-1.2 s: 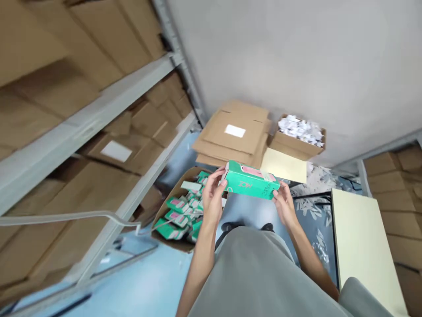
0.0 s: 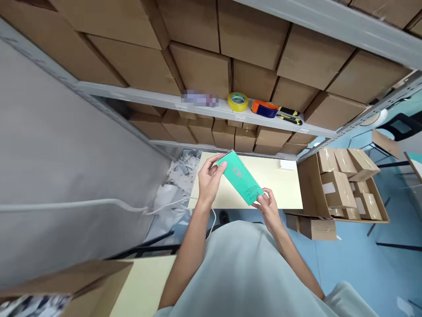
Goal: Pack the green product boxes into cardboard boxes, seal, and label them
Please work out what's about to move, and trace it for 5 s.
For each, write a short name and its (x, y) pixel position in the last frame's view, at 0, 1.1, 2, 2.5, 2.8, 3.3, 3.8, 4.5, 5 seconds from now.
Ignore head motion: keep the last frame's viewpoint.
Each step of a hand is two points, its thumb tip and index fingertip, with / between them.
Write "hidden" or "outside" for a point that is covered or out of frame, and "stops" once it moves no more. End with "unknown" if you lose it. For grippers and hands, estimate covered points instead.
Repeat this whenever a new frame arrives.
green product box: (240, 177) (252, 159) (253, 159) (248, 161) (253, 163) (254, 166) (252, 164) (253, 163) (251, 167)
left hand: (226, 163)/(223, 158) (249, 164)/(242, 157) (248, 167)/(245, 165) (249, 170)/(241, 166) (255, 176)/(246, 167) (251, 178)/(246, 175) (250, 177)/(246, 175) (252, 177)/(245, 172) (251, 182)/(243, 175)
right hand: (258, 196)/(260, 193) (259, 173)/(261, 169) (258, 174)/(260, 167) (257, 175)/(260, 170) (253, 169)/(260, 165) (259, 169)/(261, 168) (255, 169)/(259, 165) (254, 168)/(260, 162) (257, 163)/(264, 152)

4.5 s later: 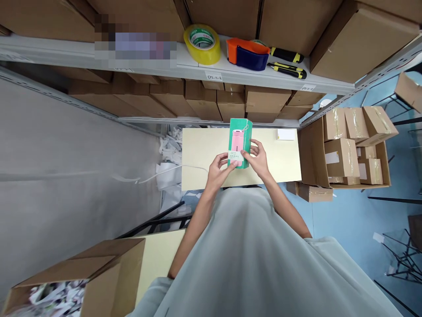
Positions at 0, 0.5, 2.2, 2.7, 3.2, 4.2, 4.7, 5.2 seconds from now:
green product box: (239, 143) (237, 148) (231, 165) (244, 142) (216, 146) (194, 145) stops
right hand: (239, 151)/(249, 140) (244, 144)/(253, 126) (231, 191)/(226, 192) (262, 138)/(265, 133) (226, 138)/(229, 134) (195, 137)/(198, 130) (215, 168)/(218, 160) (236, 175)/(233, 170)

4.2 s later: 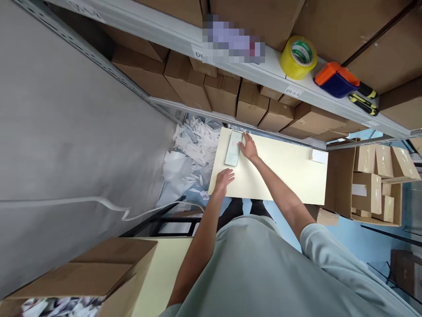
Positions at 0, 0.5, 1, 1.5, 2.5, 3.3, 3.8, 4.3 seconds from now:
left hand: (233, 168)/(230, 169) (260, 176)/(254, 171) (301, 191)/(291, 186) outside outside outside unknown
right hand: (239, 142)/(242, 134) (270, 183)/(270, 174) (315, 204)/(307, 195) (249, 303)/(240, 285) outside outside unknown

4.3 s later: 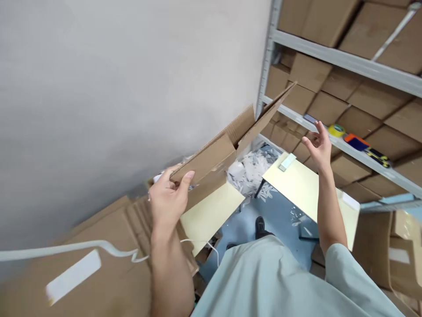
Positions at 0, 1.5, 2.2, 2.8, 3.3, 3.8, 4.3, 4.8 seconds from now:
brown cardboard shipping box: (231, 147) (329, 172) (328, 175) (329, 179) (324, 182) (326, 180) (321, 182) (317, 186)
left hand: (192, 172)/(186, 169) (317, 158)/(311, 149) (318, 163)/(316, 163) (322, 163)/(320, 162) (328, 182)/(322, 175) (335, 172)/(328, 153) (326, 169)/(325, 167) (315, 168)/(314, 165)
right hand: (302, 140)/(316, 121) (375, 193)/(373, 201) (368, 195)/(370, 200) (359, 190)/(357, 192) (342, 191)/(342, 186) (343, 184)/(360, 177) (352, 186)/(353, 185) (350, 189)/(349, 189)

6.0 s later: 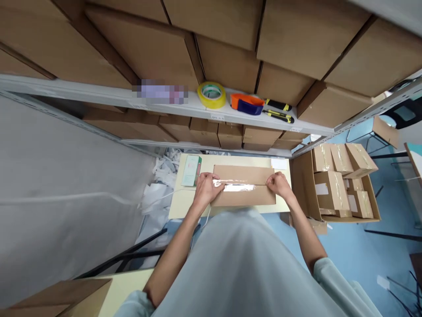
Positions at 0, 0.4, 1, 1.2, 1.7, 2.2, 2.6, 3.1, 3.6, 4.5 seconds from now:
orange and blue tape dispenser: (247, 104) (247, 104) (244, 102) (243, 103) (242, 106) (252, 139) (256, 155) (257, 162) (257, 163) (255, 181)
left hand: (221, 185)/(218, 180) (227, 157)/(229, 153) (222, 118)/(230, 115) (220, 121)/(227, 119) (228, 128)/(231, 126) (252, 162)/(248, 159) (252, 178)/(249, 174) (252, 189)/(250, 184) (249, 188)/(248, 182) (232, 196)/(235, 187)
right hand: (270, 183)/(267, 184) (269, 163)/(268, 161) (251, 108)/(251, 102) (249, 108)/(249, 102) (244, 117)/(246, 110) (254, 158)/(256, 148) (256, 178)/(257, 166) (257, 188)/(259, 174) (254, 189)/(257, 175) (256, 201)/(258, 189)

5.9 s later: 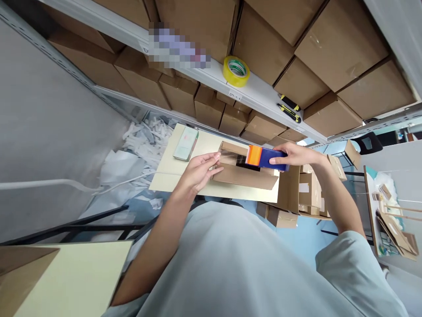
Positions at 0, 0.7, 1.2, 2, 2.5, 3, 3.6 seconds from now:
orange and blue tape dispenser: (266, 158) (248, 161) (245, 163) (250, 165) (302, 176) (301, 179) (286, 180)
left hand: (222, 155)/(220, 157) (214, 157)/(211, 159) (215, 160)/(211, 159) (221, 158)/(218, 158) (220, 158)/(216, 156) (217, 158)/(213, 156) (275, 174)/(276, 165)
right hand: (269, 164)/(274, 164) (249, 165)/(254, 168) (243, 166)/(253, 168) (243, 169)/(255, 173) (301, 179)/(303, 184) (301, 182)/(303, 185) (282, 182)/(286, 183)

